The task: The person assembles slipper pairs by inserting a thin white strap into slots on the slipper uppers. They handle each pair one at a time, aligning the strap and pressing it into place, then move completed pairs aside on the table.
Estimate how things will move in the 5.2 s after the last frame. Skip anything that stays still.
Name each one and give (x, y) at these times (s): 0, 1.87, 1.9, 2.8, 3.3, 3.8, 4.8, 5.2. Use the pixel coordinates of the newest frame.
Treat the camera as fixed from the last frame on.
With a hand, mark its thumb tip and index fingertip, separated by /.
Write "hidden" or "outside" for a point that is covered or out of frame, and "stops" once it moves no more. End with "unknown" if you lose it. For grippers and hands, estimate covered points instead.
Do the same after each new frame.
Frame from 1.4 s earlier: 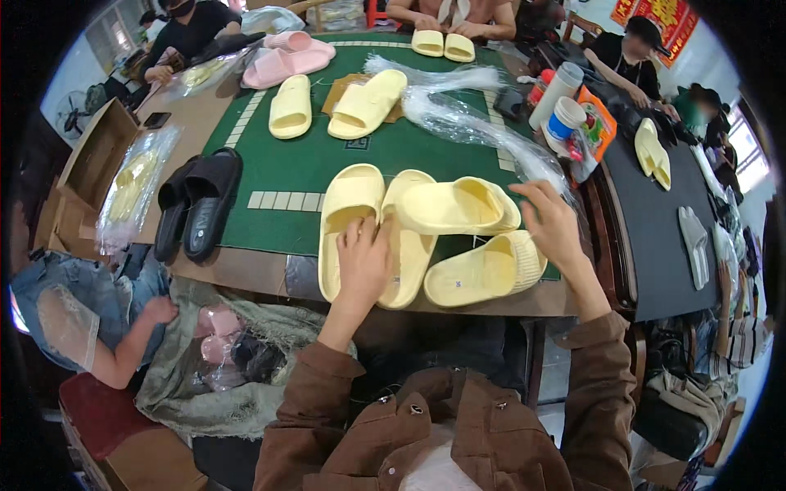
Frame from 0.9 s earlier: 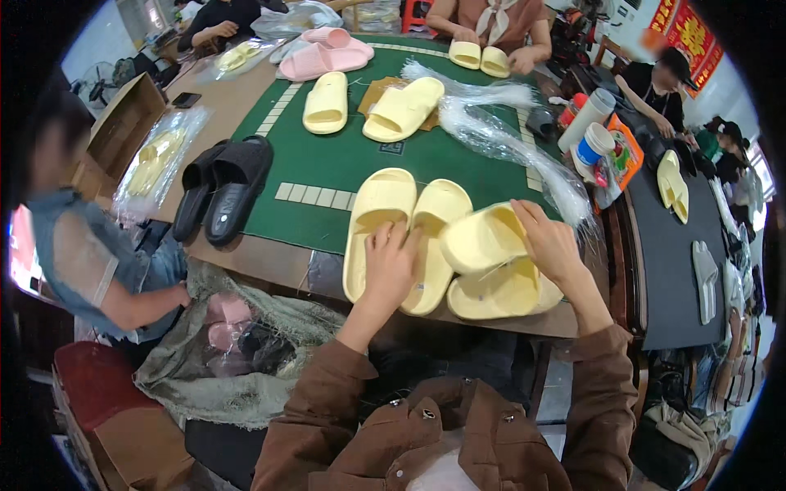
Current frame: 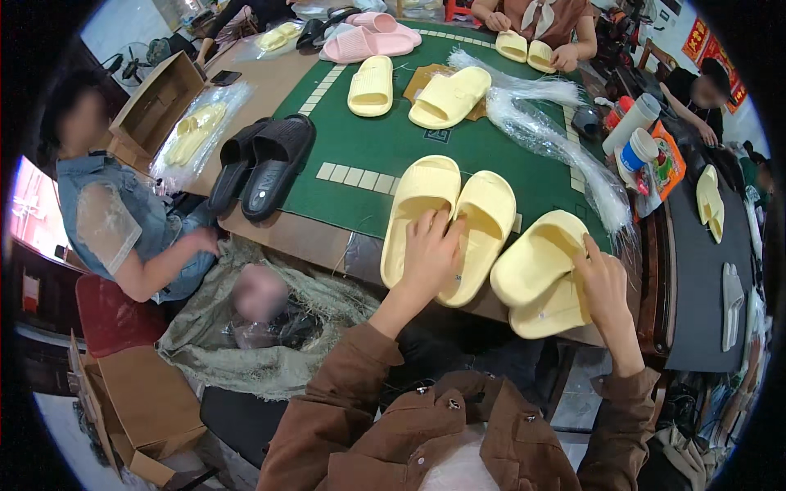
pair of yellow slippers: (447, 227) (352, 159) (352, 157) (317, 158) (322, 165) stops
pair of yellow slippers: (547, 273) (544, 260) (547, 261) (542, 263) (526, 272) stops
left hand: (455, 243)/(462, 218) (367, 163)/(365, 151) (364, 161)/(363, 149) (326, 173)/(326, 158) (522, 252)/(529, 225) (504, 259)/(526, 239) (460, 286)/(475, 271) (443, 277)/(425, 237)
right hand: (584, 269)/(584, 260) (569, 254)/(563, 248) (571, 255)/(565, 248) (555, 257)/(552, 251) (581, 262)/(570, 244) (615, 314)/(600, 307) (574, 323)/(560, 322) (577, 322)/(577, 305)

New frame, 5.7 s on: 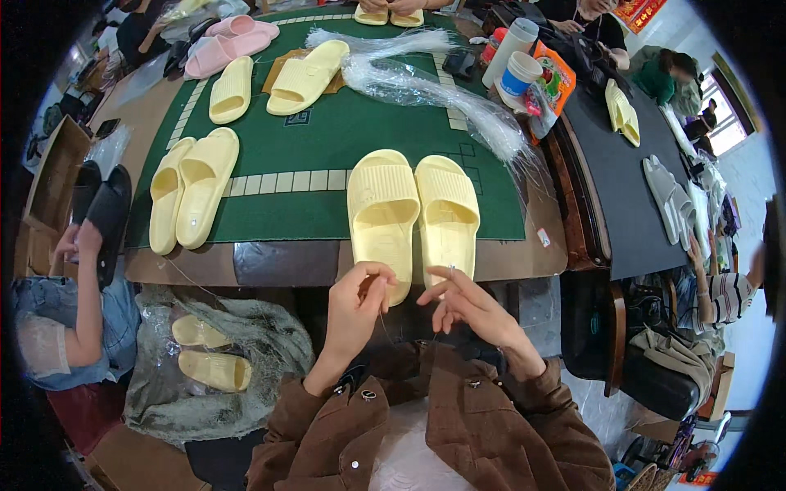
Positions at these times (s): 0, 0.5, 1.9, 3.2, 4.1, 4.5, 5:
thin white plastic tie: (391, 331) (425, 280) hidden hidden (421, 147) (416, 142) (412, 142)
left hand: (381, 279)/(389, 276) (416, 248)/(386, 213) (436, 207)/(410, 222) (433, 208)/(414, 205) (421, 144)/(416, 142) (412, 142)/(410, 146) (406, 143)/(406, 143)
right hand: (447, 292)/(430, 268) (457, 267)/(439, 258) (440, 219)/(445, 209) (407, 159)/(405, 157) (431, 144)/(424, 137) (429, 141)/(422, 127) (422, 147)/(421, 141)

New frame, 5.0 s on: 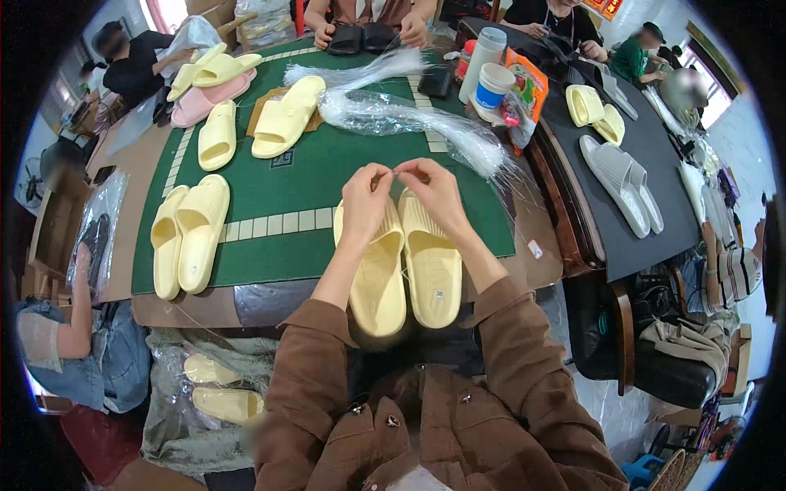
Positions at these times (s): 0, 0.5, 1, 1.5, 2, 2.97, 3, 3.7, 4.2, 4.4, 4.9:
pair of yellow slippers: (400, 260) (400, 260) (400, 260) (399, 255) (400, 255) (405, 255) (405, 255) (396, 253) (332, 238) (276, 236) (192, 243)
pair of gray slippers: (621, 183) (621, 183) (621, 183) (621, 183) (618, 178) (599, 206) (600, 207) (488, 247) (461, 243) (460, 242) (401, 254)
left hand: (387, 174)/(387, 174) (388, 179)/(388, 180) (387, 182)/(395, 181) (387, 188)/(390, 188) (388, 187)/(391, 185) (394, 184)/(399, 177) (398, 188)/(404, 180) (424, 284)/(410, 246) (346, 255)/(342, 226) (286, 252)/(282, 220) (199, 259)/(191, 233)
right hand: (403, 176)/(402, 169) (398, 178)/(397, 171) (412, 164)/(414, 161) (514, 147)/(509, 149) (646, 189)/(656, 192) (604, 195)/(618, 209) (605, 195)/(619, 210) (503, 244)/(514, 235) (468, 243)/(489, 251) (466, 242)/(486, 246) (403, 250)/(428, 254)

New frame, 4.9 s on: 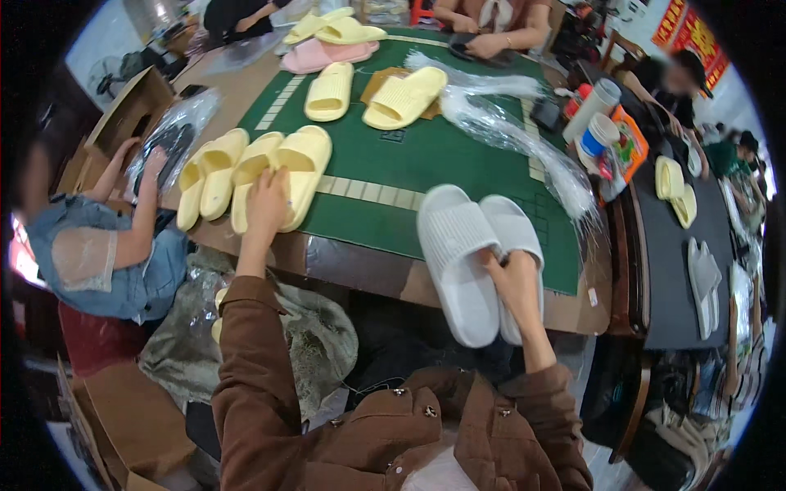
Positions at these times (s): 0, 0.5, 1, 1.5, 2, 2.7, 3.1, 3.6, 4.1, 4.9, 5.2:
pair of gray slippers: (480, 260) (467, 244) (484, 260) (481, 262) (481, 264) (481, 260) (481, 260) (483, 259) (484, 259) (494, 261) (494, 261)
left hand: (281, 195)/(282, 168) (454, 194)/(453, 175) (482, 221)/(485, 204) (474, 207)/(472, 197) (483, 183)/(485, 175) (475, 180)/(474, 181) (474, 179)/(476, 177) (478, 182)/(477, 181) (481, 183)/(480, 184) (469, 176)/(473, 177) (494, 209)/(498, 202)
right hand: (486, 257)/(504, 269) (464, 228)/(473, 237) (534, 220)/(519, 210) (499, 192)/(496, 189) (499, 185)/(498, 183) (500, 184)/(497, 183) (500, 185)/(495, 186) (496, 184)/(493, 186) (502, 188)/(498, 192) (514, 187)/(506, 185) (516, 188)/(508, 186)

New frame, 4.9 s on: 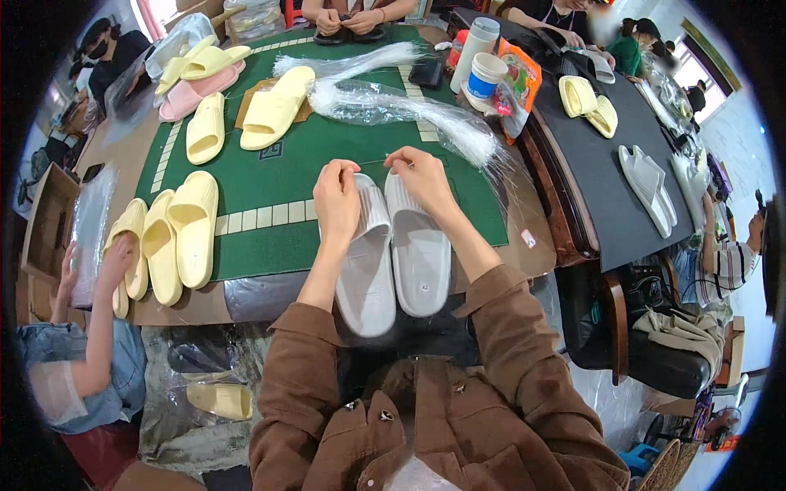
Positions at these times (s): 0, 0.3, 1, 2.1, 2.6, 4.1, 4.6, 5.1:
pair of gray slippers: (391, 249) (391, 249) (391, 249) (398, 237) (385, 234) (204, 232) (200, 236) (200, 236)
pair of gray slippers: (647, 188) (647, 188) (647, 188) (632, 184) (632, 185) (372, 231) stops
left hand: (347, 168)/(352, 167) (376, 194)/(376, 185) (359, 267)/(358, 262) (403, 274)/(389, 238) (399, 262)/(384, 230) (214, 236)/(209, 220) (540, 351)/(586, 309) (563, 385)/(604, 356)
right hand: (398, 160)/(390, 161) (400, 160)/(392, 162) (383, 229)/(368, 216) (634, 201)/(631, 192) (645, 190)/(645, 178) (368, 219)/(392, 216) stops

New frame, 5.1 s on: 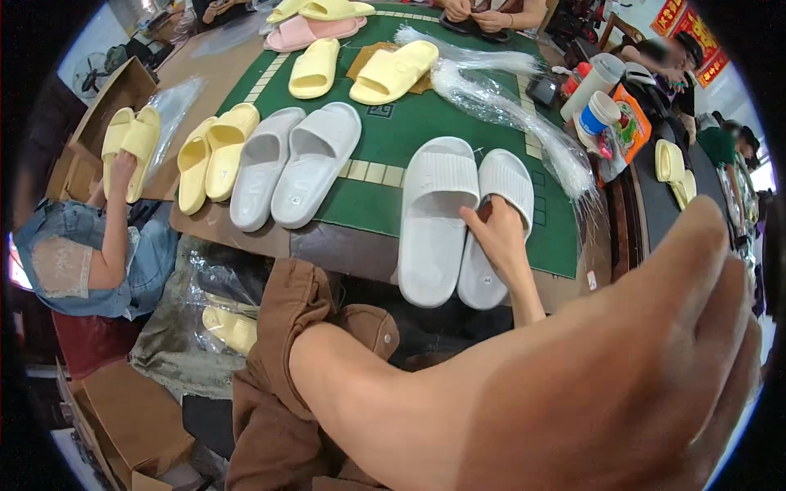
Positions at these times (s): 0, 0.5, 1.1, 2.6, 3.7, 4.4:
pair of gray slippers: (464, 220) (471, 222) (466, 247) (470, 238) stops
thin white plastic tie: hidden hidden (498, 402) (548, 270) (525, 312) (473, 257)
left hand: (617, 413)/(656, 396) (532, 222)/(548, 196) (490, 235)/(497, 205) (523, 352)/(535, 302) (485, 333)/(487, 325) (460, 280)/(451, 252)
right hand: (467, 211)/(486, 214) (469, 214)/(484, 207) (488, 260)/(490, 244) (565, 277)/(537, 246) (565, 258)/(561, 242) (509, 248)/(504, 241)

